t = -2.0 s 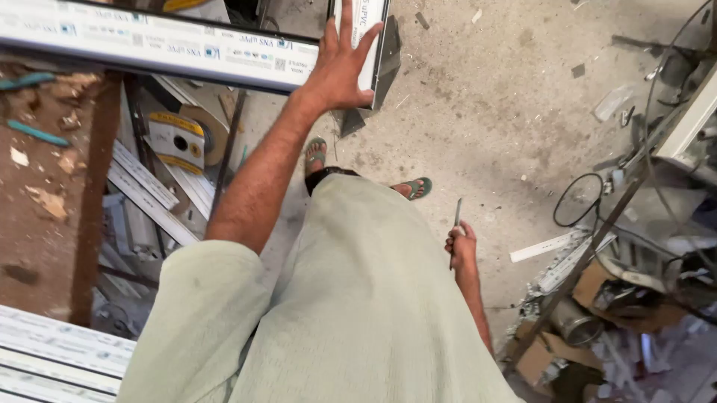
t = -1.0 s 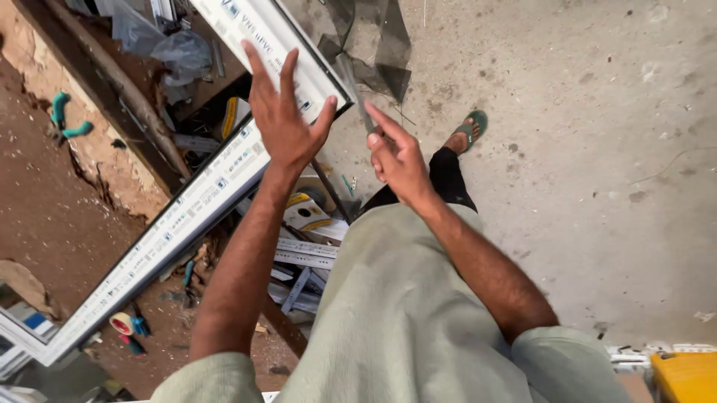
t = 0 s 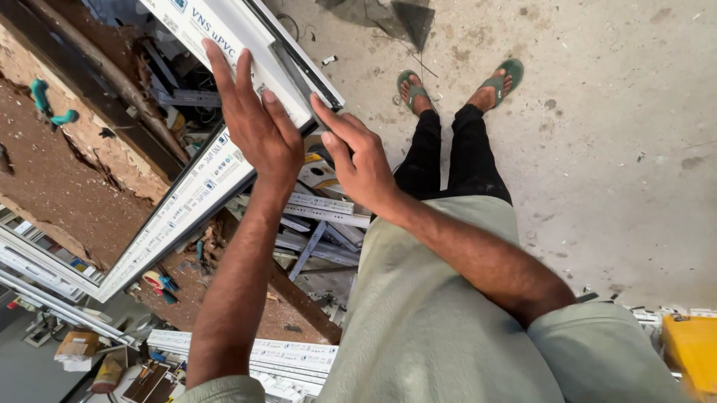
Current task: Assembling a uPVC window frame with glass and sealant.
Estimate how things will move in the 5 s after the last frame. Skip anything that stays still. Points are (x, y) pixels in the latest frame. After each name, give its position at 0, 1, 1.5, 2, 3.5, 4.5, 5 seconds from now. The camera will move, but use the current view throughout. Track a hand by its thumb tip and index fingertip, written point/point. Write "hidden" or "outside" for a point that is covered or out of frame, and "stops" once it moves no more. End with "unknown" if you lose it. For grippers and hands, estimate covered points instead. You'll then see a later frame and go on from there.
flat metal file: (303, 87) (300, 84) (309, 107) (309, 118) (306, 134) (296, 148) (314, 110)
left hand: (267, 89)/(247, 51) (273, 107)/(253, 71) (277, 114)/(255, 85) (275, 123)/(247, 91) (285, 96)/(283, 82) (285, 93)/(282, 69) (287, 84)/(285, 63)
right hand: (325, 135)/(315, 94) (319, 126)/(313, 89) (327, 150)/(324, 113) (310, 138)/(297, 99) (289, 174)/(309, 144) (275, 179)/(298, 150) (289, 152)/(318, 121)

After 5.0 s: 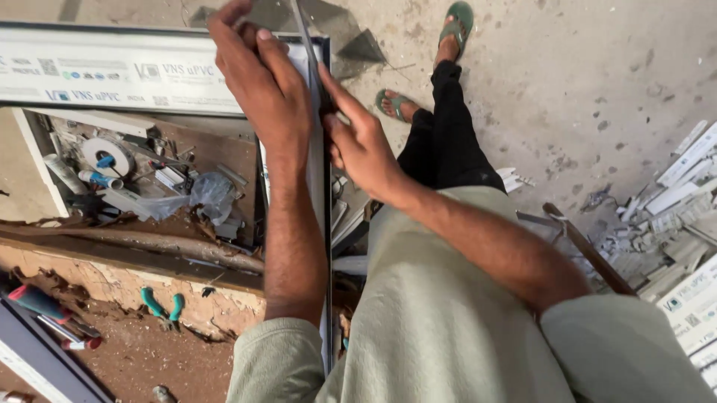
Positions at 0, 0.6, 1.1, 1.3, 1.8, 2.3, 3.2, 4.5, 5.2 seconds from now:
flat metal file: (311, 56) (325, 116) (320, 120) (319, 111) (322, 86) (323, 103) (328, 108) (319, 90) (390, 134)
left hand: (263, 32)/(243, 6) (249, 30)/(239, 6) (252, 32)/(252, 23) (250, 29)/(243, 7) (265, 38)/(257, 20) (253, 31)/outside (266, 40)/(244, 2) (259, 53)/(234, 21) (313, 85)/(288, 68)
right hand: (326, 121)/(325, 71) (327, 162)/(329, 115) (326, 170)/(328, 124) (323, 157)/(326, 109) (326, 122)/(325, 67) (328, 139)/(328, 87) (332, 147)/(333, 94) (329, 132)/(325, 77) (391, 164)/(393, 116)

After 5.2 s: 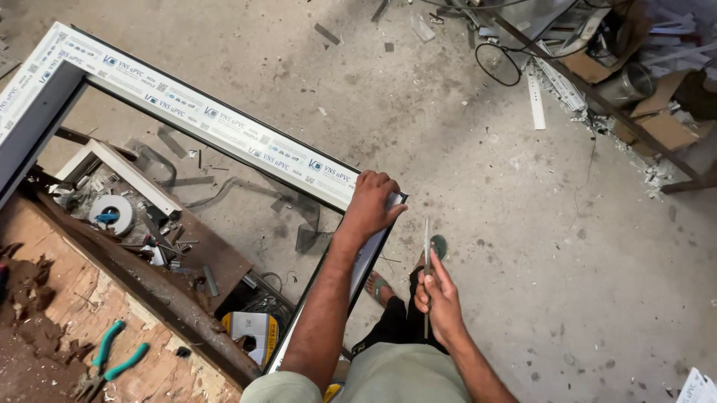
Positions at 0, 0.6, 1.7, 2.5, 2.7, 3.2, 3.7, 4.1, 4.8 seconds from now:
flat metal file: (427, 260) (430, 268) (428, 258) (415, 207) (405, 191) (407, 182) (410, 197) (411, 197) (403, 186)
left hand: (404, 208)/(396, 195) (419, 185)/(407, 186) (401, 196)/(408, 180) (381, 166)/(384, 147) (381, 170)/(388, 152) (384, 172)/(390, 161) (384, 168)/(390, 159) (381, 165)/(383, 143) (375, 171)/(381, 145)
right hand: (424, 277)/(430, 252) (432, 285)/(437, 260) (424, 277)/(433, 252) (416, 235)/(416, 214) (409, 216)/(408, 196) (411, 214)/(410, 191) (420, 222)/(414, 202) (420, 222)/(414, 201) (422, 210)/(411, 188)

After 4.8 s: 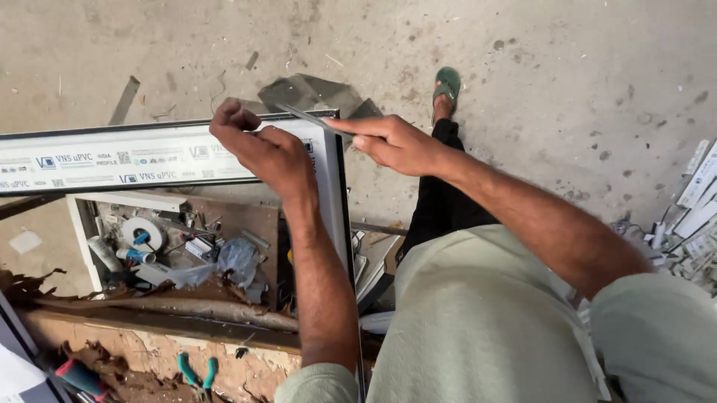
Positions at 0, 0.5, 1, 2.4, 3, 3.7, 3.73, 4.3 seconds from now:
flat metal file: (318, 122) (369, 144) (424, 172) (346, 136) (343, 129) (316, 110) (322, 113) (413, 177)
left hand: (269, 130)/(245, 95) (283, 117)/(269, 91) (327, 127)/(322, 119) (274, 122)/(268, 124) (277, 120)/(272, 123) (273, 121)/(273, 126) (273, 121)/(270, 124) (336, 132)/(318, 94)
right hand: (359, 139)/(332, 115) (403, 166)/(376, 139) (443, 206)/(429, 174) (368, 162)/(354, 132) (368, 158)/(354, 127) (351, 136)/(330, 109) (358, 141)/(337, 115) (438, 203)/(421, 176)

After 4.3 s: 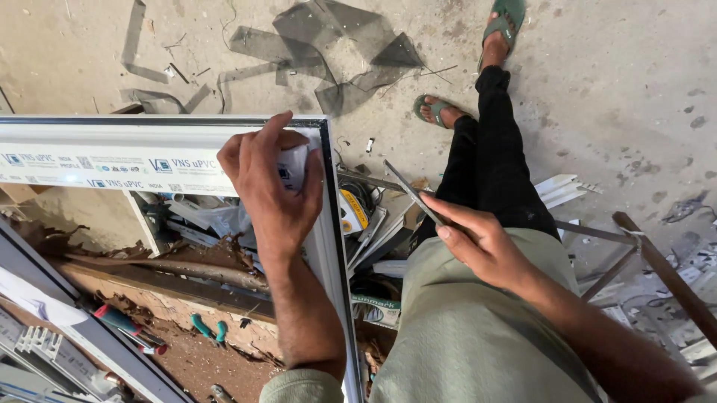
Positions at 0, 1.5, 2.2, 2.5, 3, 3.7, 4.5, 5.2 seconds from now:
flat metal file: (416, 196) (302, 134) (297, 152) (334, 191) (341, 233) (397, 236) (320, 150) (296, 126)
left hand: (314, 152)/(283, 112) (228, 130)/(214, 107) (227, 122)/(224, 108) (205, 127)/(195, 108) (278, 157)/(252, 136) (261, 157)/(241, 138) (151, 153)/(152, 141) (129, 161)/(130, 150)
right hand: (441, 233)/(426, 195) (315, 189)/(316, 145) (314, 202)/(306, 156) (339, 237)/(343, 194) (356, 268)/(347, 228) (399, 271)/(406, 224) (352, 173)/(327, 143) (350, 153)/(325, 131)

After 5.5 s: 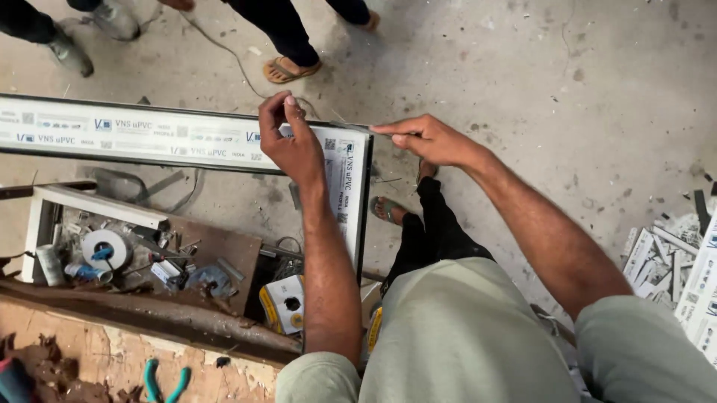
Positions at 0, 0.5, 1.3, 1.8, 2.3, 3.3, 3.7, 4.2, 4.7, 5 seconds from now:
flat metal file: (364, 128) (372, 135) (370, 134) (368, 131) (445, 190) (438, 223) (429, 218) (382, 149) (373, 152) (376, 138)
left hand: (293, 95)/(292, 91) (284, 96)/(283, 91) (304, 94)/(302, 89) (306, 99)/(305, 95) (361, 119)/(352, 104) (364, 131)/(374, 128) (363, 122)/(360, 111) (348, 116)/(346, 109) (342, 111)/(342, 99) (342, 109)/(343, 98)
right hand: (396, 140)/(379, 128) (395, 146)/(374, 131) (392, 153)/(378, 133) (386, 152)/(372, 134) (461, 211)/(450, 190) (444, 246)/(441, 219) (440, 244)/(429, 210) (398, 174)/(390, 150) (394, 178)/(382, 157) (398, 168)/(388, 143)

